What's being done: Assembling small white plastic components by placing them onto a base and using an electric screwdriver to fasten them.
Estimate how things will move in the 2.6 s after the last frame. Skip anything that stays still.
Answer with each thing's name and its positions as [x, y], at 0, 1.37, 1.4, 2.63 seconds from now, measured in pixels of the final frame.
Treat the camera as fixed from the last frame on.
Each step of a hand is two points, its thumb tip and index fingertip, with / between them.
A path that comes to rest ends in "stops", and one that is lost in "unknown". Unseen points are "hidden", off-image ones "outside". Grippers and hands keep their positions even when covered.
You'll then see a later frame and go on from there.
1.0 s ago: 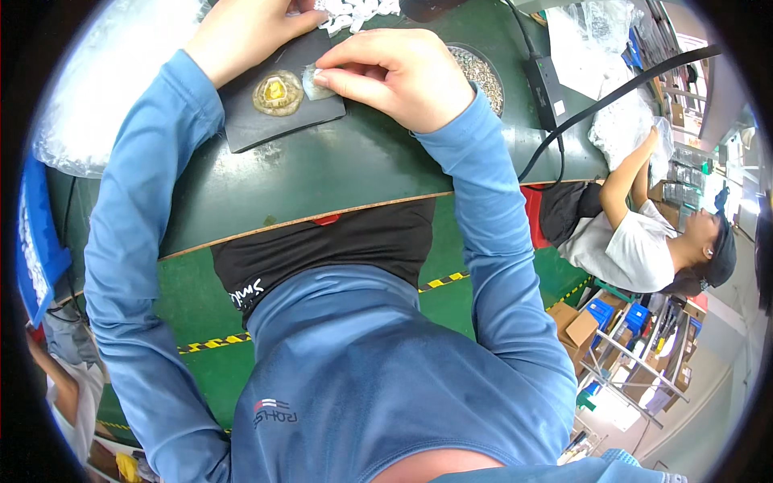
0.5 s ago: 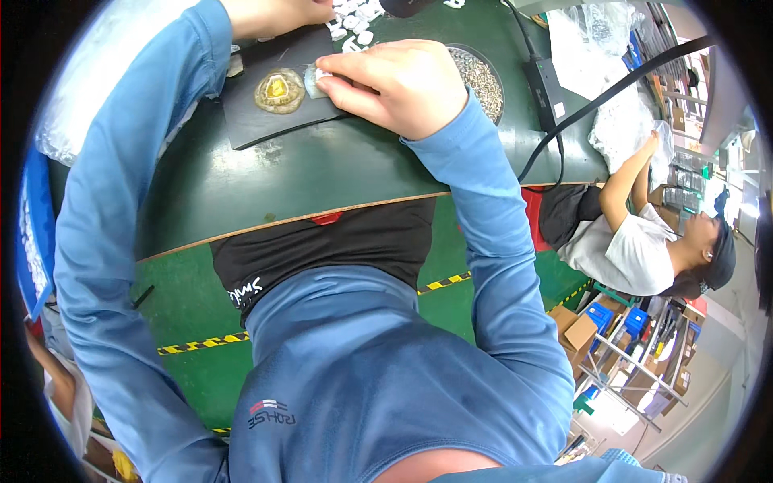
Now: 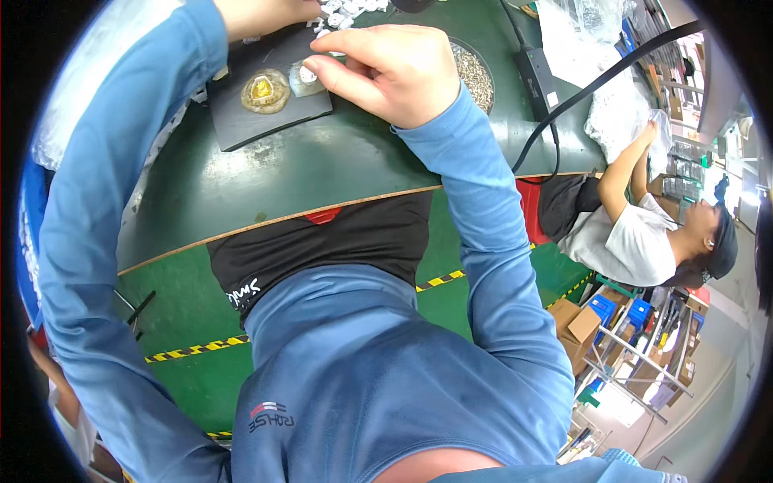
left hand: [305, 9]/outside [305, 3]/[309, 10] outside/[304, 1] [270, 7]/[272, 15]
right hand: [309, 76]/[321, 55] [325, 62]/[324, 21] [325, 67]/[322, 27] unknown

